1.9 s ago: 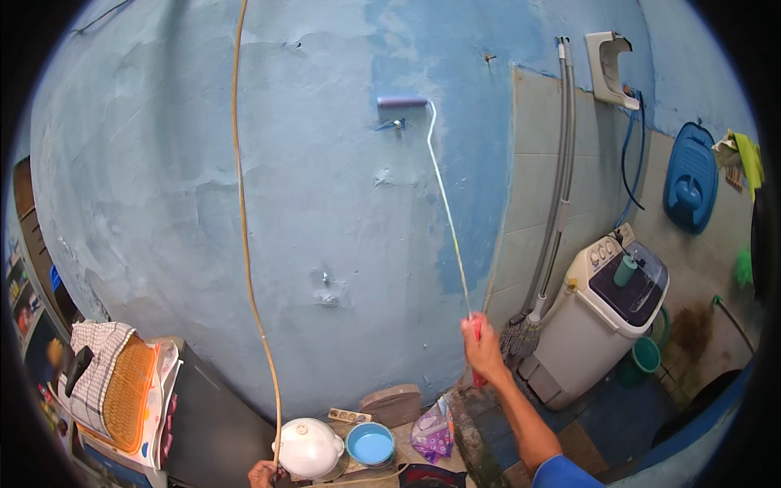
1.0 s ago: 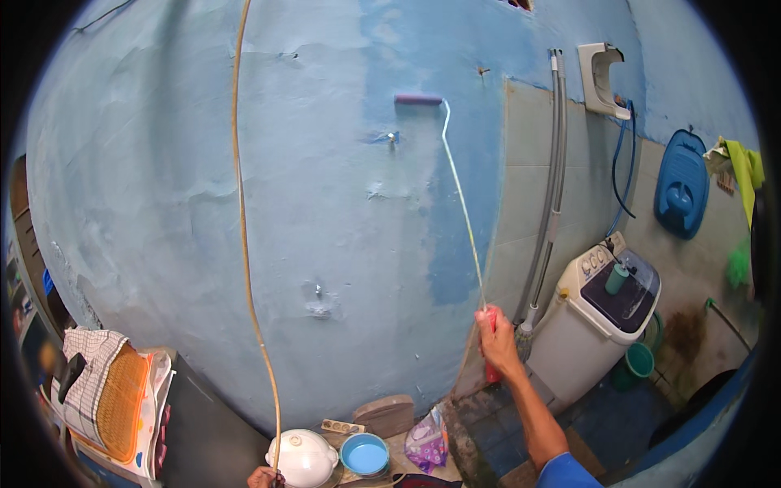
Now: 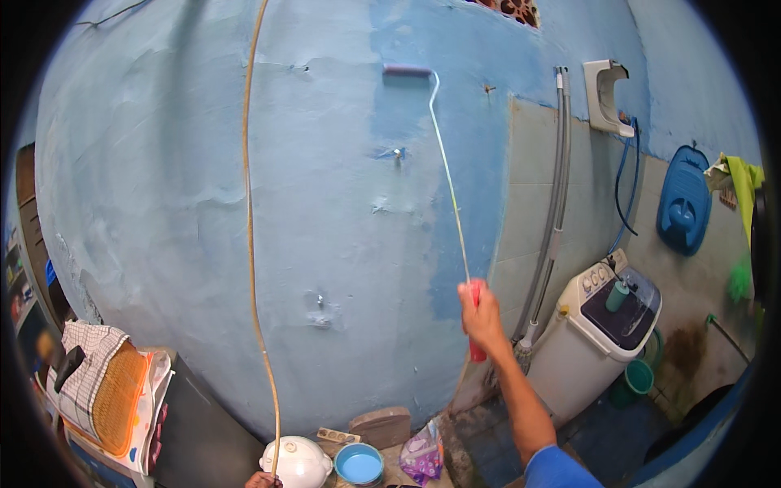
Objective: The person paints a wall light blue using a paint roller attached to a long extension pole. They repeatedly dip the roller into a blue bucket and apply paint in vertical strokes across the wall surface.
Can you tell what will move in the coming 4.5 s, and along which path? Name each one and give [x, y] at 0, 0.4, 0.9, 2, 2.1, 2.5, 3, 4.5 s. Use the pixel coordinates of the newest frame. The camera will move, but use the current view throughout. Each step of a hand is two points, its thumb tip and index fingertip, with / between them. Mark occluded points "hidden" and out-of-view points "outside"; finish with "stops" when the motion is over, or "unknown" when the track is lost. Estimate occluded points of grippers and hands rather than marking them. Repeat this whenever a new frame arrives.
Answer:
long paint roller with red handle: [450, 183] [445, 91] [433, 73] [460, 133] [459, 112] [456, 118] [455, 91] [462, 159]
right hand: [463, 280]/[467, 286] [459, 164]/[462, 189] [447, 142]/[452, 164] [472, 220]/[474, 237] [471, 194]/[475, 213] [470, 201]/[473, 223] [471, 172]/[475, 199] [478, 257]/[480, 267]

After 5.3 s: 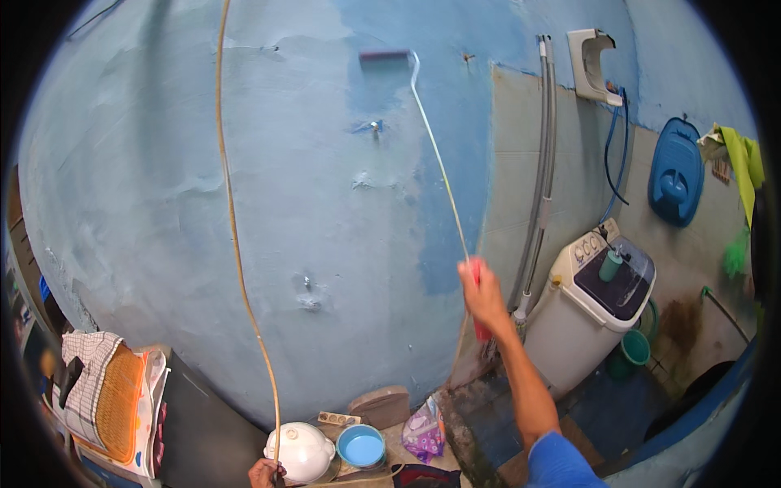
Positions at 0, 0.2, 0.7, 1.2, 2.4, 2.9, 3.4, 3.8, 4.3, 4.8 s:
long paint roller with red handle: [439, 161] [433, 139] [458, 230] [460, 223] [472, 150] [462, 231] [446, 292] [435, 269] [427, 342] [426, 378]
yellowish power cable: [236, 248] [237, 245] [236, 245] [239, 249] [230, 244] [225, 249] [230, 269] [228, 289] [239, 322] [248, 346]
left hand: [265, 461]/[278, 469] [265, 461]/[278, 467] [268, 461]/[280, 466] [273, 462]/[286, 467] [274, 467]/[287, 470] [271, 468]/[285, 472] [273, 469]/[286, 472] [276, 476]/[282, 480] [272, 475]/[282, 484] [278, 479]/[284, 484]
right hand: [462, 267]/[466, 270] [452, 238]/[456, 245] [472, 337]/[477, 328] [475, 325]/[480, 319] [485, 250]/[487, 255] [480, 330]/[485, 325] [466, 387]/[474, 380] [451, 366]/[459, 359] [451, 424]/[461, 417] [449, 446]/[458, 443]

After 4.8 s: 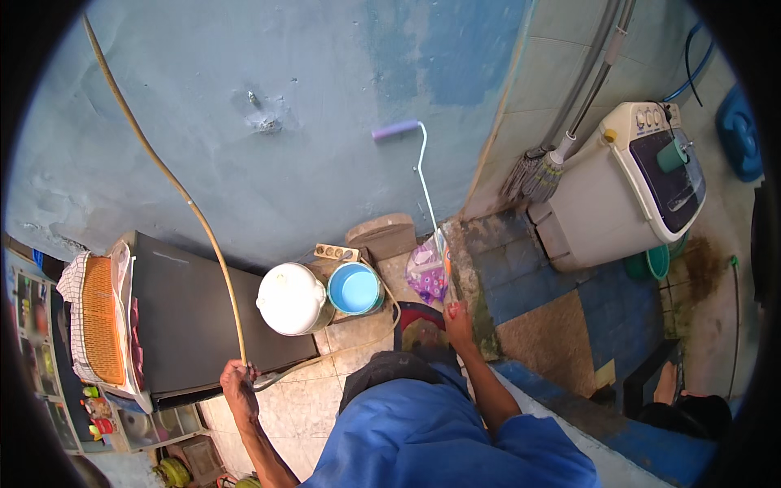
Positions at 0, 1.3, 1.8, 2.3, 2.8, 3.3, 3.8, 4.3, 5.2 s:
long paint roller with red handle: [431, 213] [458, 224] [454, 205] [442, 171] [430, 103] [447, 239] [415, 304] [395, 308] [398, 312]
yellowish power cable: [192, 204] [197, 199] [202, 196] [206, 192] [197, 171] [216, 204] [245, 293] [246, 303] [210, 228]
left hand: [239, 367]/[247, 369] [240, 358]/[247, 362] [247, 357]/[254, 359] [252, 357]/[257, 359] [255, 354]/[261, 359] [249, 356]/[259, 361] [251, 362]/[257, 363] [248, 366]/[254, 367] [237, 362]/[244, 363]
right hand: [446, 307]/[458, 304] [467, 307]/[477, 306] [467, 294]/[476, 293] [457, 275]/[468, 274] [452, 233]/[464, 233] [464, 327]/[473, 327] [476, 361]/[488, 357] [433, 329]/[443, 321] [443, 325]/[452, 328]

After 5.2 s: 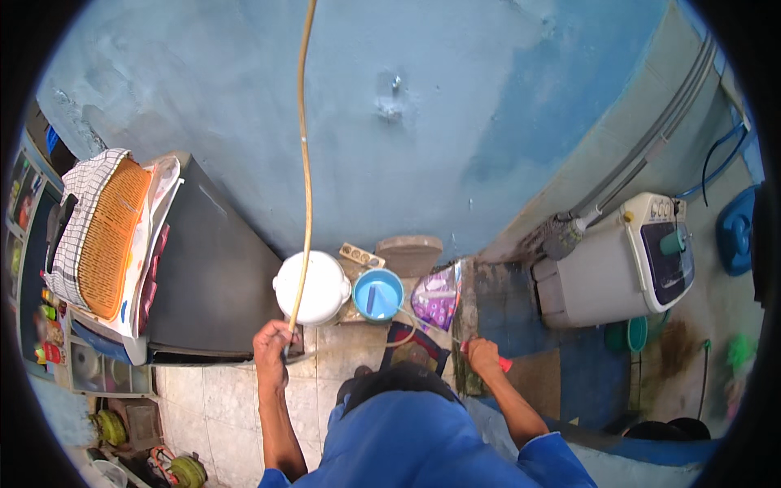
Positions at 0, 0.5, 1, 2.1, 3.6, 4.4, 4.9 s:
long paint roller with red handle: [427, 325] [426, 339] [427, 339] [560, 187] [492, 245] [511, 225] [511, 182]
yellowish power cable: [307, 183] [297, 258] [299, 255] [297, 94] [288, 144] [290, 140] [292, 128]
left hand: [287, 333]/[293, 336] [278, 324]/[286, 326] [281, 324]/[288, 326] [281, 314]/[285, 321] [290, 332]/[294, 335] [295, 332]/[298, 340] [304, 332]/[306, 339]
right hand: [468, 343]/[473, 348] [464, 375]/[471, 370] [463, 380]/[471, 374] [532, 303]/[539, 302] [485, 328]/[491, 329] [502, 313]/[510, 313] [498, 289]/[508, 289]

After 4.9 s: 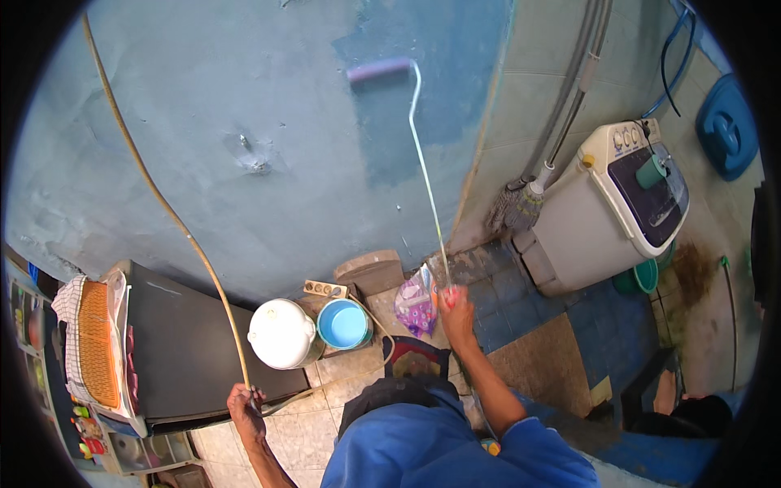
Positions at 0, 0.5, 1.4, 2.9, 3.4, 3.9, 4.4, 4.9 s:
long paint roller with red handle: [425, 174] [413, 170] [466, 208] [470, 239] [499, 152] [496, 162] [493, 122] [518, 32]
yellowish power cable: [178, 221] [182, 227] [166, 196] [171, 195] [182, 200] [175, 183] [160, 156] [160, 124]
left hand: [242, 390]/[249, 394] [243, 395]/[249, 396] [241, 386]/[247, 389] [247, 382]/[252, 385] [253, 377]/[259, 382] [262, 374]/[269, 378] [267, 371]/[276, 374] [272, 364]/[277, 364]
right hand: [443, 295]/[455, 291] [429, 292]/[441, 290] [476, 307]/[484, 307] [480, 329]/[489, 329] [506, 263]/[514, 265] [496, 268]/[505, 270] [496, 239]/[505, 243] [525, 165]/[538, 172]

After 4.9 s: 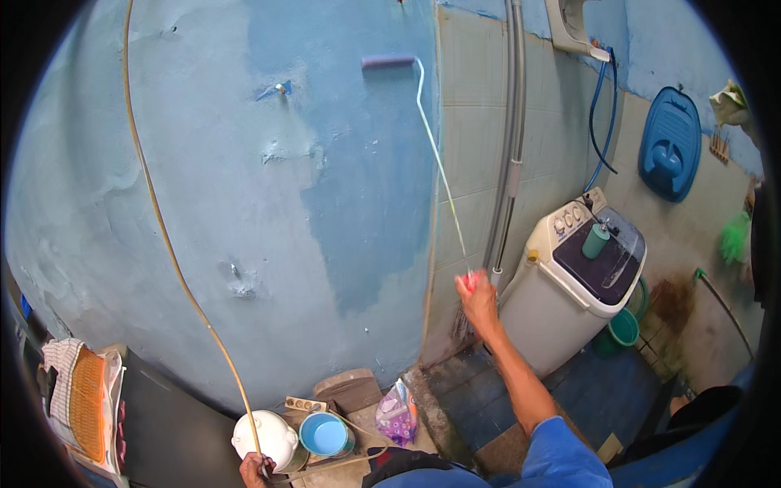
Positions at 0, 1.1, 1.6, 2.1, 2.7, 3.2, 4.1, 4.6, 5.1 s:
long paint roller with red handle: [441, 167] [406, 193] [395, 170] [387, 168] [393, 226] [390, 269] [379, 296] [379, 315] [372, 335]
yellowish power cable: [166, 240] [168, 268] [170, 267] [175, 273] [181, 280] [178, 286] [177, 300] [171, 303] [174, 315]
left hand: [257, 455]/[261, 456] [248, 464]/[255, 467] [241, 463]/[247, 467] [242, 465]/[248, 467] [242, 467]/[248, 468] [238, 467]/[243, 469] [228, 467]/[234, 470] stops
right hand: [458, 279]/[471, 282] [426, 311]/[440, 312] [413, 294]/[427, 296] [409, 294]/[424, 296] [409, 334]/[424, 335] [409, 371]/[422, 371] [391, 394]/[403, 392] [395, 410]/[407, 408] [394, 423]/[402, 421]

